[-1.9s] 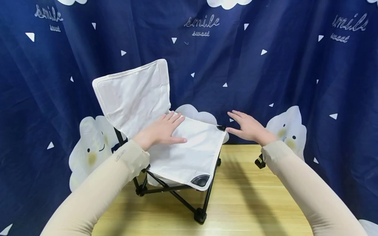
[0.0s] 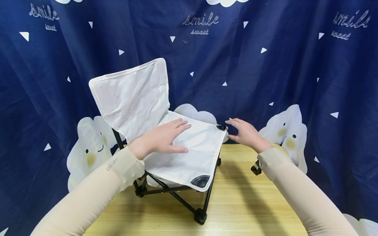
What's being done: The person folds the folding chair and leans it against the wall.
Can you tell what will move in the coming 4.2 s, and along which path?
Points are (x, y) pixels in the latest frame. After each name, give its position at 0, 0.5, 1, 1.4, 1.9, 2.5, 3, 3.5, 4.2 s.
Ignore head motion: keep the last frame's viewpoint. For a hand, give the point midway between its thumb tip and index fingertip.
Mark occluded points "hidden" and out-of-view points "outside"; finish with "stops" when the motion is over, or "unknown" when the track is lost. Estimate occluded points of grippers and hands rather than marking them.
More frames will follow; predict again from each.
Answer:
left hand: (188, 138) (193, 145) (193, 147) (193, 150) (194, 156) (198, 163) (200, 172) (202, 180) (203, 184)

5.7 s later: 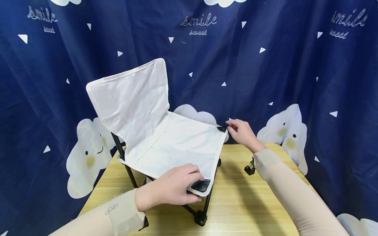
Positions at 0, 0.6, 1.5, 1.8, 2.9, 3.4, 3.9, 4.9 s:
white folding chair with black legs: (164, 138) (164, 138) (163, 138) (163, 138) (166, 136) (168, 135) (169, 134) (173, 131)
left hand: (200, 192) (199, 193) (199, 192) (199, 191) (198, 180) (198, 176) (197, 172) (196, 163)
right hand: (227, 125) (224, 126) (223, 128) (223, 128) (221, 125) (222, 123) (222, 122) (220, 119)

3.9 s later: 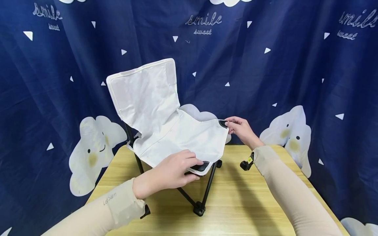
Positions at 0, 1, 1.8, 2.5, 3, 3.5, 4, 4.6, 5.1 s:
white folding chair with black legs: (172, 134) (177, 131) (181, 130) (183, 130) (183, 130) (184, 129) (186, 128) stops
left hand: (200, 173) (199, 163) (200, 156) (201, 153) (200, 151) (199, 148) (200, 144) (199, 142) (198, 140)
right hand: (225, 122) (224, 120) (224, 117) (223, 117) (223, 117) (222, 116) (221, 115) stops

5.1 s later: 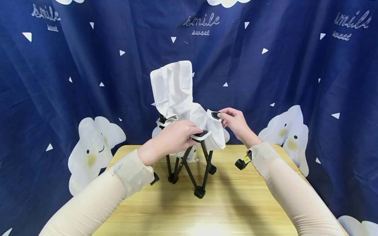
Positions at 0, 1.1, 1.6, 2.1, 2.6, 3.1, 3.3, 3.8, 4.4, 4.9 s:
left hand: (198, 139) (198, 132) (197, 130) (197, 130) (198, 130) (197, 129) (196, 129) (197, 130) stops
right hand: (218, 115) (214, 114) (211, 116) (210, 117) (210, 117) (211, 117) (211, 117) (212, 117) (214, 117) (214, 120)

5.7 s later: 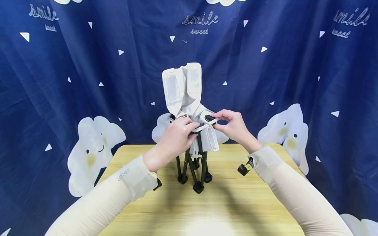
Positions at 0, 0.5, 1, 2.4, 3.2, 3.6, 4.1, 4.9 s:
left hand: (197, 130) (192, 127) (190, 125) (189, 122) (186, 123) (179, 125) (174, 132) (175, 145)
right hand: (212, 121) (210, 122) (209, 124) (206, 124) (207, 124) (211, 126) (213, 129) (212, 141)

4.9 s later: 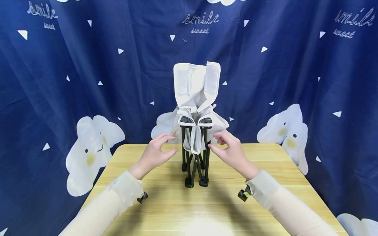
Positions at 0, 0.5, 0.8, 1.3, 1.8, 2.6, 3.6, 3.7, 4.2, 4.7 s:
left hand: (175, 145) (175, 150) (176, 153) (178, 159) (179, 166) (180, 173) (184, 172) (185, 173) (188, 173) (190, 172)
right hand: (211, 142) (210, 147) (209, 150) (209, 156) (207, 165) (206, 173) (207, 171) (206, 171) (206, 170) (206, 167)

